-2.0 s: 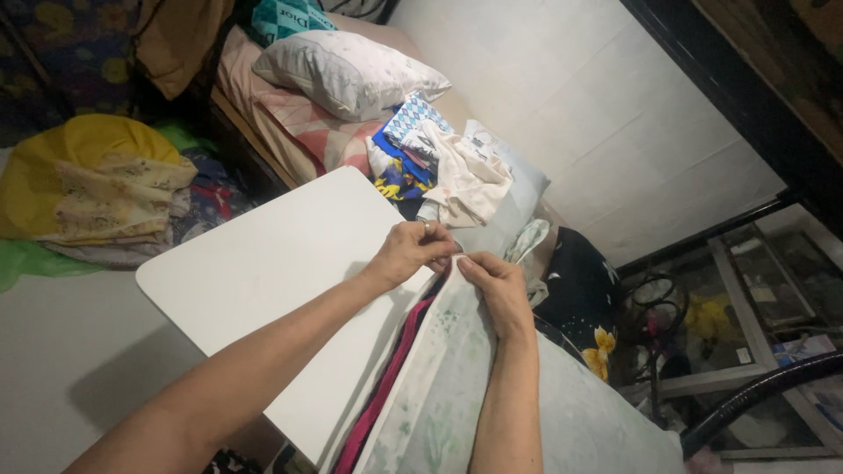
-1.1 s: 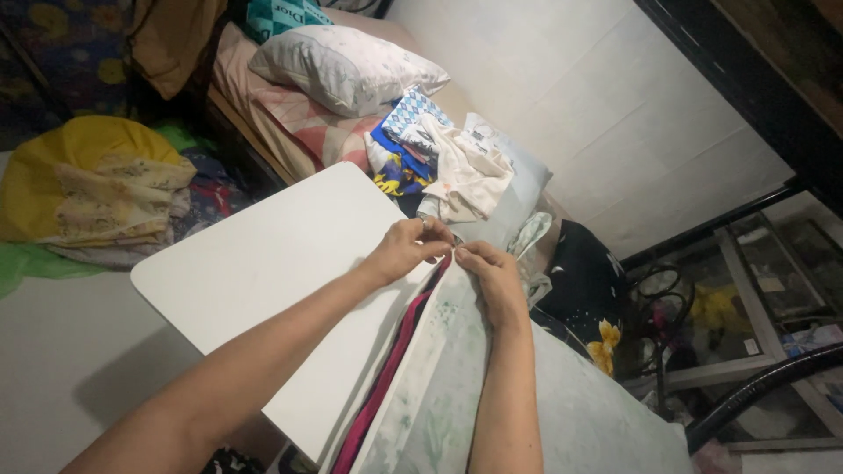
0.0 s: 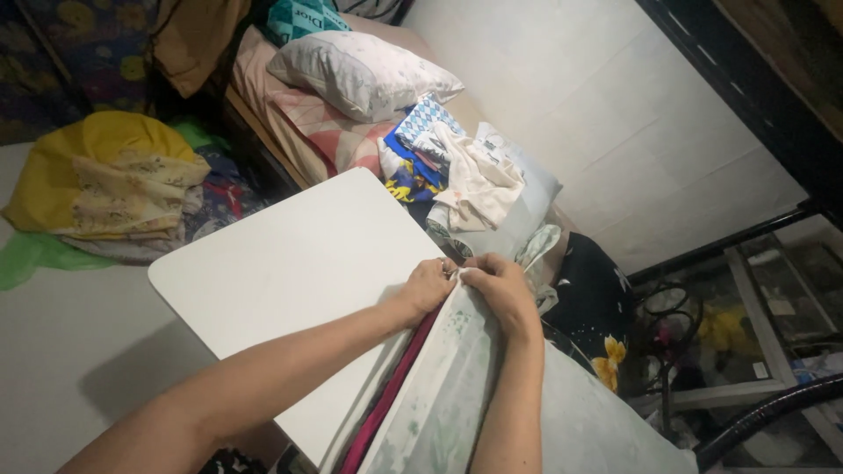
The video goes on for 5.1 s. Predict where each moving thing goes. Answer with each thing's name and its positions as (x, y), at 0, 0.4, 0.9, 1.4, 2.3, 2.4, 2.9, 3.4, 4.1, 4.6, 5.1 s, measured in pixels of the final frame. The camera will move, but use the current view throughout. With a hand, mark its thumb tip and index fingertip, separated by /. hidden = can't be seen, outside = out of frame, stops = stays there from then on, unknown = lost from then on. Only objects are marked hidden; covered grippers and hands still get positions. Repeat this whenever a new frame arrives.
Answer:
left hand: (469, 280)/(461, 277) (466, 269)/(464, 263) (469, 254)/(473, 250) (455, 244)/(466, 255) (457, 263)/(454, 273) (457, 267)/(454, 274) (442, 316)/(436, 318) (453, 334)/(432, 313) (438, 331)/(425, 333) (428, 336)/(422, 342) (421, 326)/(413, 325)
right hand: (462, 270)/(466, 263) (476, 262)/(481, 259) (473, 260)/(485, 243) (470, 265)/(480, 246) (483, 260)/(492, 250) (482, 260)/(492, 251) (477, 263)/(488, 252) (470, 257)/(476, 249) (408, 335)/(447, 331) (427, 342)/(421, 324) (416, 344)/(418, 330)

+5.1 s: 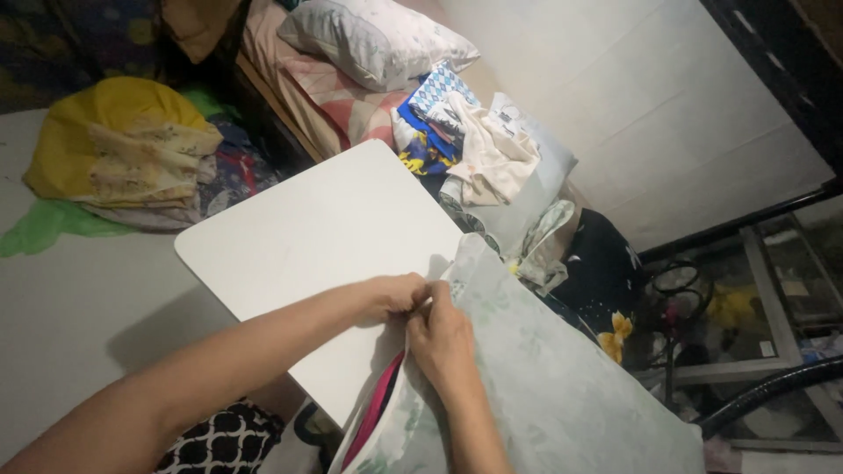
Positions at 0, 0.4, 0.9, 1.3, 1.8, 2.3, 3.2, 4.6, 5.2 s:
pillow in pale green floral zippered case: (548, 404) (544, 404) (548, 403) (544, 400) (543, 403) (543, 403) (548, 424) (567, 436) (563, 438)
left hand: (426, 300)/(418, 298) (447, 284)/(432, 297) (453, 291)/(445, 291) (440, 290)/(437, 283) (450, 262)/(442, 259) (431, 265)/(421, 275) (405, 298)/(402, 306) (405, 368)/(418, 355) (424, 343)/(418, 337)
right hand: (421, 317)/(423, 303) (422, 318)/(421, 308) (474, 262)/(473, 258) (448, 237)/(462, 238) (459, 236)/(473, 236) (465, 231)/(477, 232) (439, 319)/(472, 291) (398, 336)/(444, 332) (438, 368)/(447, 347)

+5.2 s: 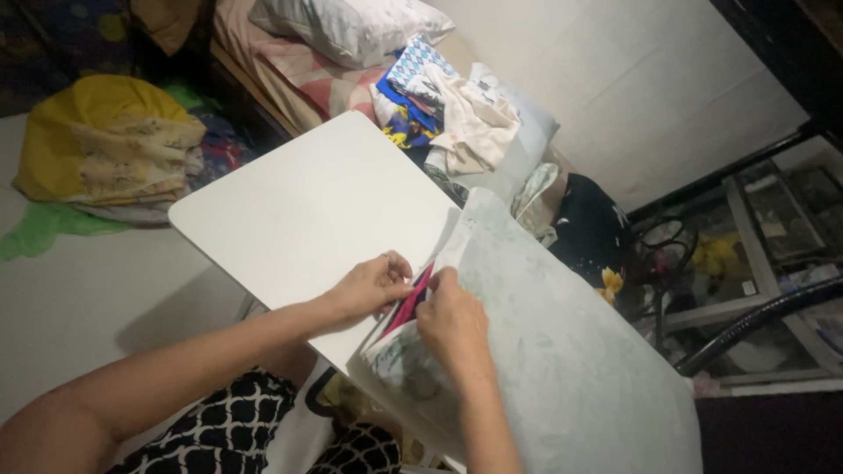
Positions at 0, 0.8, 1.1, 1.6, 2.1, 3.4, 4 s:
left hand: (417, 289)/(411, 285) (424, 300)/(418, 289) (426, 304)/(412, 295) (404, 299)/(395, 296) (418, 304)/(407, 306) (409, 258)/(405, 264) (349, 328)/(346, 336)
right hand: (429, 306)/(437, 288) (441, 293)/(439, 284) (446, 288)/(443, 282) (455, 307)/(466, 289) (455, 290)/(469, 272) (442, 240)/(454, 229) (441, 246)/(453, 230)

